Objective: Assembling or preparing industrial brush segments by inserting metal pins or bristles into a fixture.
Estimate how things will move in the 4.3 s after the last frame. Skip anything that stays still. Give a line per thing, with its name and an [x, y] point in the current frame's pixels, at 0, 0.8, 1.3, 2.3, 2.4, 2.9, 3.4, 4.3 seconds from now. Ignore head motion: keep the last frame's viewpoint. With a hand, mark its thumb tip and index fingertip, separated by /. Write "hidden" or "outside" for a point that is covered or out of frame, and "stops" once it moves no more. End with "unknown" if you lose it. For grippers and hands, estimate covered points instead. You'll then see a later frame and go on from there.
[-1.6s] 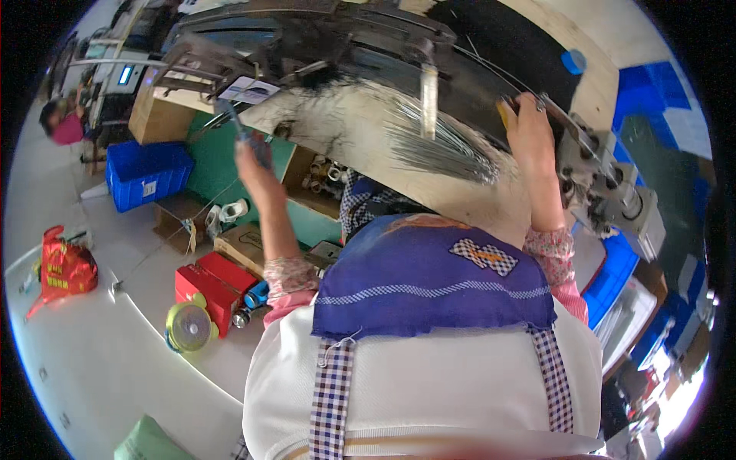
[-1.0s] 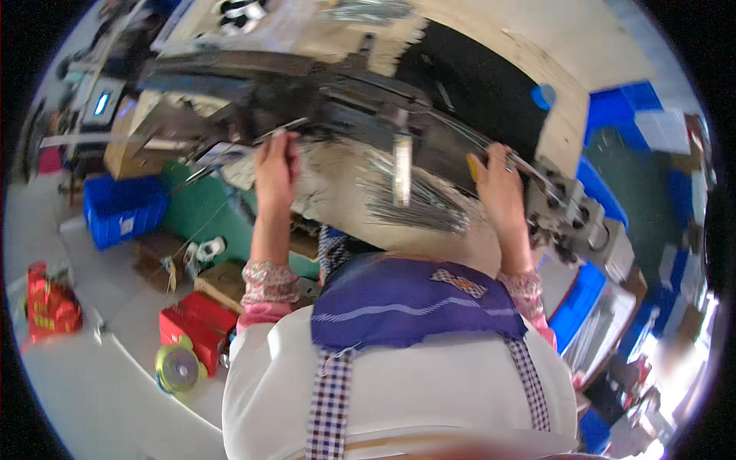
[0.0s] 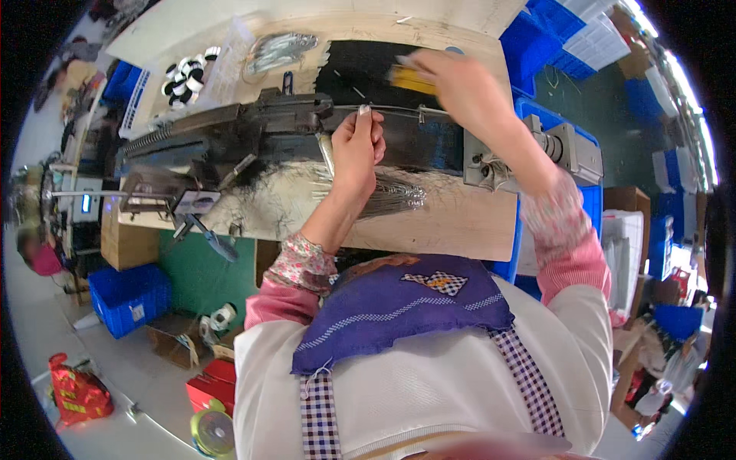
small yellow tray: [412, 79] [361, 106] [356, 106] [352, 102] [352, 101] [357, 110] [400, 129] [400, 129]
flat grey metal comb: [408, 62] [382, 86] [365, 102] [368, 72] [368, 88] [406, 157] [429, 205] [434, 139]
left hand: [366, 109]/[379, 121] [318, 106]/[381, 101] [315, 117]/[364, 103] [306, 112]/[360, 102] [308, 116]/[361, 107] [330, 104]/[360, 107] [337, 221]/[334, 179] [388, 211]/[382, 177]
right hand: [426, 73]/[419, 64] [387, 80]/[379, 67] [384, 100]/[373, 93] [376, 80]/[368, 72] [388, 100]/[389, 88] [385, 125]/[384, 105] [443, 210]/[435, 194] [402, 141]/[395, 133]

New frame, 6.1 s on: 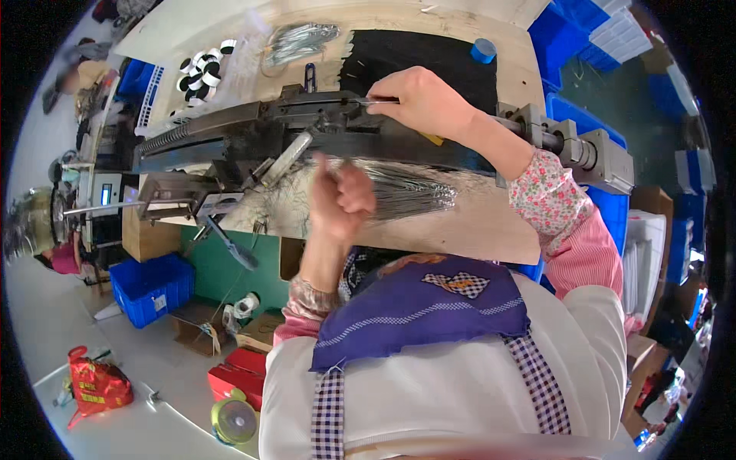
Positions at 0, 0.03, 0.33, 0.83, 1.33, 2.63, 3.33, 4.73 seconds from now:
small yellow tray: [432, 138] [432, 138] [431, 132] [429, 126] [513, 199] [436, 87] [393, 104] [384, 108]
flat grey metal comb: [384, 100] [386, 100] [375, 107] hidden hidden [436, 72] [404, 74] [381, 96]
silver clamp lever: [287, 159] [287, 159] [354, 160] [347, 163] stops
looped wire brush stem: [363, 101] [365, 101] [378, 104] [403, 113] stops
left hand: [317, 151]/[334, 168] [306, 144]/[317, 162] [374, 152]/[365, 143] [256, 173]/[270, 175] [434, 119]/[438, 138] [410, 110]/[422, 123] [352, 98]/[416, 98] [332, 110]/[392, 99]
right hand: [374, 108]/[375, 96] [373, 108]/[376, 96] [374, 108]/[374, 102] [437, 114]/[450, 112] [513, 184]/[523, 174] [447, 82]/[438, 71] [400, 88]/[388, 73] [403, 98]/[391, 92]

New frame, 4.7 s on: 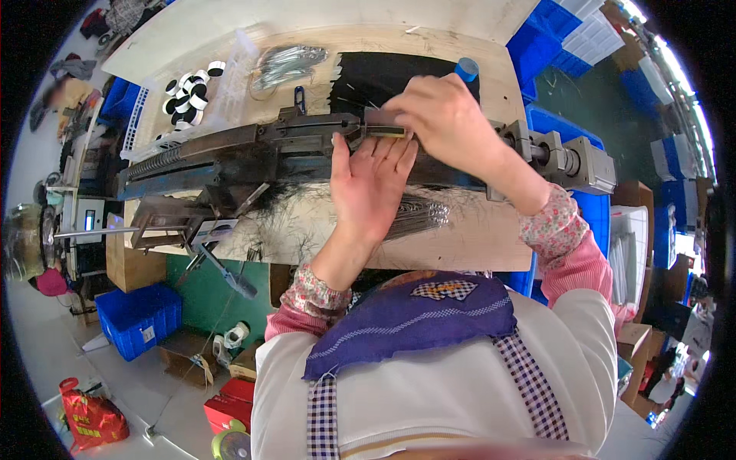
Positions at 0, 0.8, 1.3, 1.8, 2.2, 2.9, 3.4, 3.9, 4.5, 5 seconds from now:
small yellow tray: [386, 130] [378, 124] [395, 138] [420, 159] stops
flat grey metal comb: [384, 117] hidden hidden [443, 213] hidden hidden hidden hidden hidden [396, 118]
silver clamp lever: [359, 185] [359, 185] [359, 185] [359, 185] [359, 185] [371, 179] [286, 185] stops
blue-handled lever: [240, 284] [240, 284] [240, 284] [240, 284] [201, 292] [232, 295] stops
looped wire brush stem: [410, 134] [410, 134] [410, 134] [410, 134] [410, 134] [406, 131] [410, 103] [365, 90] hidden hidden
looped wire brush stem: hidden hidden hidden hidden [464, 185] hidden hidden [286, 233] [435, 140] [372, 117]
left hand: [335, 132]/[392, 121] [331, 137]/[379, 137] [368, 138]/[388, 136] [294, 243]/[267, 218] [211, 289]/[179, 296] [375, 196]/[385, 203] [247, 220]/[259, 199] [294, 250]/[313, 239] [435, 146]/[431, 148] [357, 124]/[361, 119]
right hand: [405, 119]/[393, 114] [415, 139]/[416, 125] [441, 186]/[434, 168] [444, 216]/[435, 207] [490, 177]/[490, 167] [450, 139]/[443, 130] [420, 115]/[423, 108] [389, 107]/[397, 99] [442, 139]/[442, 125] [396, 124]/[393, 110]

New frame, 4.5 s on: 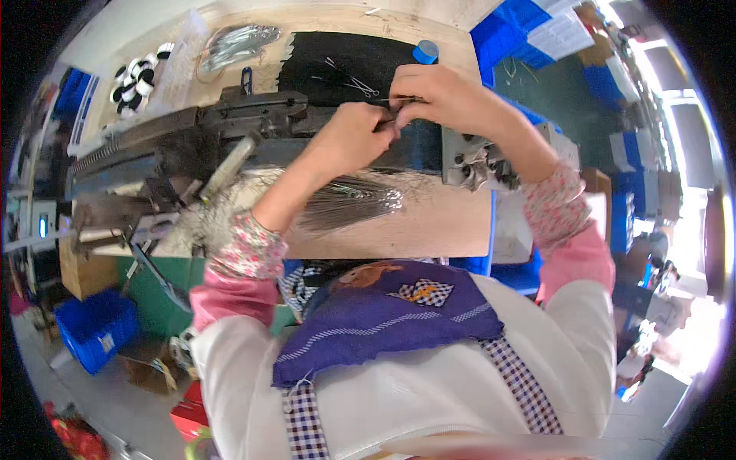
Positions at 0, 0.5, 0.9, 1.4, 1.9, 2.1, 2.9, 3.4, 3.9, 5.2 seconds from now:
small yellow tray: [370, 142] [370, 142] [370, 142] [370, 142] [374, 135] [383, 173] [333, 111] [349, 105] [332, 104] [331, 108]
flat grey metal comb: hidden [346, 98] [328, 100] [325, 104] [333, 99] [336, 98] [348, 91] [357, 75] [331, 132] [337, 99]
silver clamp lever: [229, 168] [229, 168] [229, 168] [301, 163] [306, 164] [306, 164] [306, 164] [306, 164] hidden hidden
looped wire brush stem: [389, 120] [319, 94] [307, 96] [323, 101] [340, 107] [340, 107] [340, 107] [340, 107] hidden hidden
left hand: [387, 128]/[383, 130] [304, 104]/[308, 99] [276, 161]/[312, 174] [327, 169]/[313, 158] [184, 200]/[199, 197] [212, 206]/[227, 208] [342, 112]/[357, 127] [332, 107]/[363, 118] [278, 114]/[346, 100] [277, 115]/[338, 100]
right hand: [395, 120]/[396, 105] [346, 104]/[343, 89] [322, 106]/[321, 97] [319, 115]/[318, 106] [382, 130]/[388, 121] [396, 160]/[405, 154] [355, 98]/[348, 95] [355, 96]/[353, 101] [368, 124]/[342, 104] [359, 100]/[351, 93]

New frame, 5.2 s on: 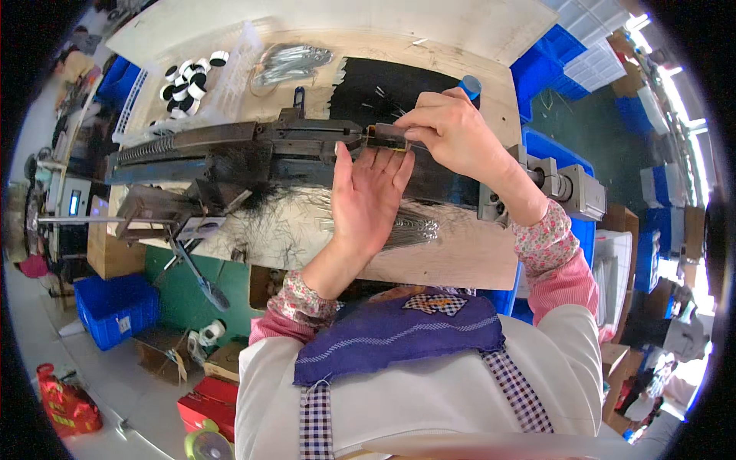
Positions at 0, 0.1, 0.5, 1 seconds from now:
flat grey metal comb: [391, 132] [389, 133] [385, 147] hidden
right hand: [411, 135]/[404, 128] [412, 135]/[404, 128] [412, 140]/[405, 133] [412, 155]/[403, 134]

